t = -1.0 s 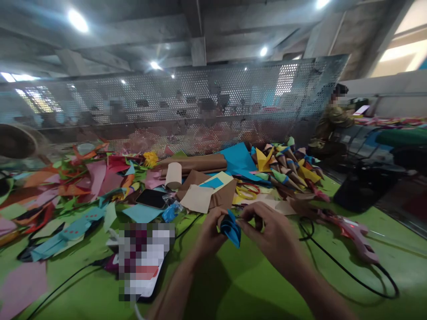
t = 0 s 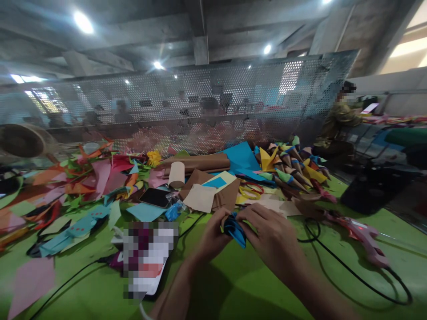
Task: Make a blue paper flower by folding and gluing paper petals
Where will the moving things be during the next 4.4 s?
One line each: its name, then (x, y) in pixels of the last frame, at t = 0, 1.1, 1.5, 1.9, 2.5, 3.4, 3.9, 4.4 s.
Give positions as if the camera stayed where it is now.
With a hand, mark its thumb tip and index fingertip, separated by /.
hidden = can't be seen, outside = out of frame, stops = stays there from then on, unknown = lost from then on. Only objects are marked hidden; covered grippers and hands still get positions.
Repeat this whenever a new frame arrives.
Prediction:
blue folded paper flower: (235, 229) (236, 232) (237, 234) (238, 236) stops
right hand: (242, 218)/(238, 221) (243, 218)/(238, 224) (242, 218)/(239, 224) (240, 220)/(238, 225) (238, 221)/(235, 228) (237, 220)/(236, 225) (231, 221)/(233, 227) (232, 219)/(230, 226)

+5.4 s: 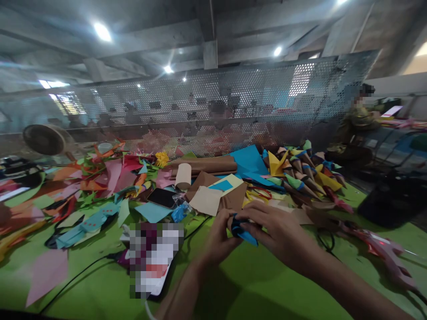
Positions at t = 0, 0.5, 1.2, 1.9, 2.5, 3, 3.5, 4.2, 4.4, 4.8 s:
blue folded paper flower: (243, 230) (245, 223) (248, 229) (253, 240) (254, 240) (251, 238) stops
left hand: (242, 234)/(241, 220) (241, 228)/(240, 214) (253, 240)/(243, 223) (244, 225)/(246, 231) (242, 225)/(246, 233) (241, 226)/(243, 232) (245, 228)/(244, 232) (241, 226)/(244, 229) (241, 224)/(243, 233) (240, 225)/(244, 230)
right hand: (245, 222)/(237, 220) (253, 217)/(242, 214) (259, 217)/(254, 217) (252, 225)/(249, 226) (254, 226)/(247, 227) (253, 225)/(249, 227) (254, 225)/(248, 227) (252, 227)/(246, 227) (252, 227)/(248, 230) (258, 231)/(246, 231)

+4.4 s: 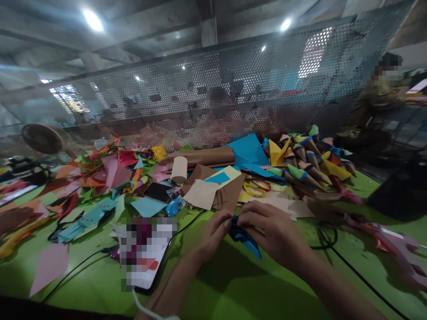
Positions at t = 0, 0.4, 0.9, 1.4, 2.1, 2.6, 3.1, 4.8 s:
pink hot glue gun: (390, 243) (390, 243) (390, 243) (390, 243) (390, 243) (393, 249) (345, 233) (278, 231)
right hand: (243, 222)/(239, 226) (248, 227)/(235, 227) (257, 214)/(254, 216) (316, 244)/(320, 252) outside (398, 253)/(400, 259) (340, 253)/(322, 247) (277, 246)/(269, 244)

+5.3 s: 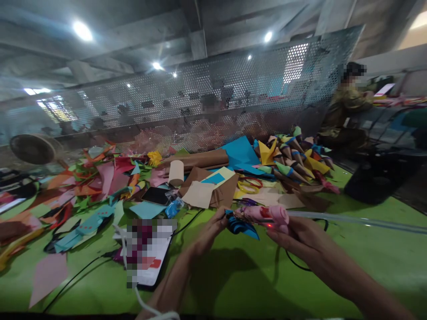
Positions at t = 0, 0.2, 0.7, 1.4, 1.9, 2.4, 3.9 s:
pink hot glue gun: (268, 217) (269, 216) (265, 218) (265, 217) (265, 217) (264, 217) (355, 234)
right hand: (266, 229)/(265, 235) (266, 228)/(265, 234) (265, 228)/(263, 234) (264, 229)/(267, 238) (264, 228)/(268, 238) (264, 227)/(269, 239) (329, 220)/(328, 217)

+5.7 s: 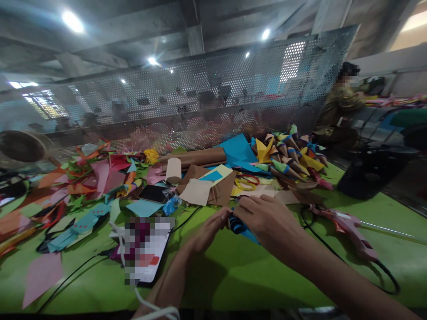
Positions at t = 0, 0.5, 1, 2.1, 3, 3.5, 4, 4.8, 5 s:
blue folded paper flower: (241, 228) (240, 227) (241, 227) (243, 231) (244, 230) (244, 229) (244, 229) (242, 218) (242, 218)
left hand: (229, 212)/(235, 222) (229, 213)/(233, 224) (228, 213)/(231, 224) (230, 214)/(237, 222) (234, 216)/(239, 214) (233, 217)/(240, 210) (232, 213)/(237, 208) (228, 208)/(230, 221) (228, 210)/(230, 220)
right hand: (244, 213)/(240, 218) (241, 214)/(239, 218) (238, 216)/(234, 217) (238, 216)/(239, 220) (237, 214)/(229, 209) (236, 213)/(229, 211) (237, 214)/(230, 213) (243, 206)/(238, 210) (242, 208)/(236, 211)

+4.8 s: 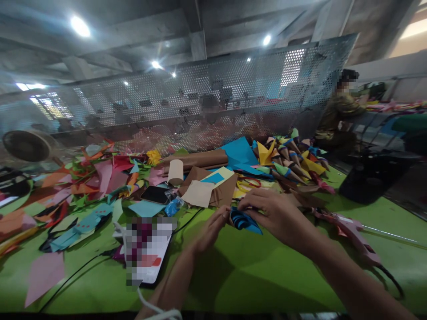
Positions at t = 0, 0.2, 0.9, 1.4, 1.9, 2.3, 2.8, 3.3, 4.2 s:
left hand: (231, 210)/(232, 223) (230, 211)/(232, 222) (234, 217)/(238, 220) (235, 217)/(238, 224) (234, 217)/(239, 224) (235, 217)/(239, 225) (230, 212)/(237, 212) (235, 216)/(236, 211) (237, 221)/(239, 218)
right hand: (245, 208)/(240, 212) (244, 210)/(239, 213) (240, 213)/(233, 212) (240, 215)/(238, 218) (240, 215)/(239, 219) (241, 215)/(239, 219) (248, 204)/(240, 203) (248, 206)/(241, 206) (245, 213)/(243, 215)

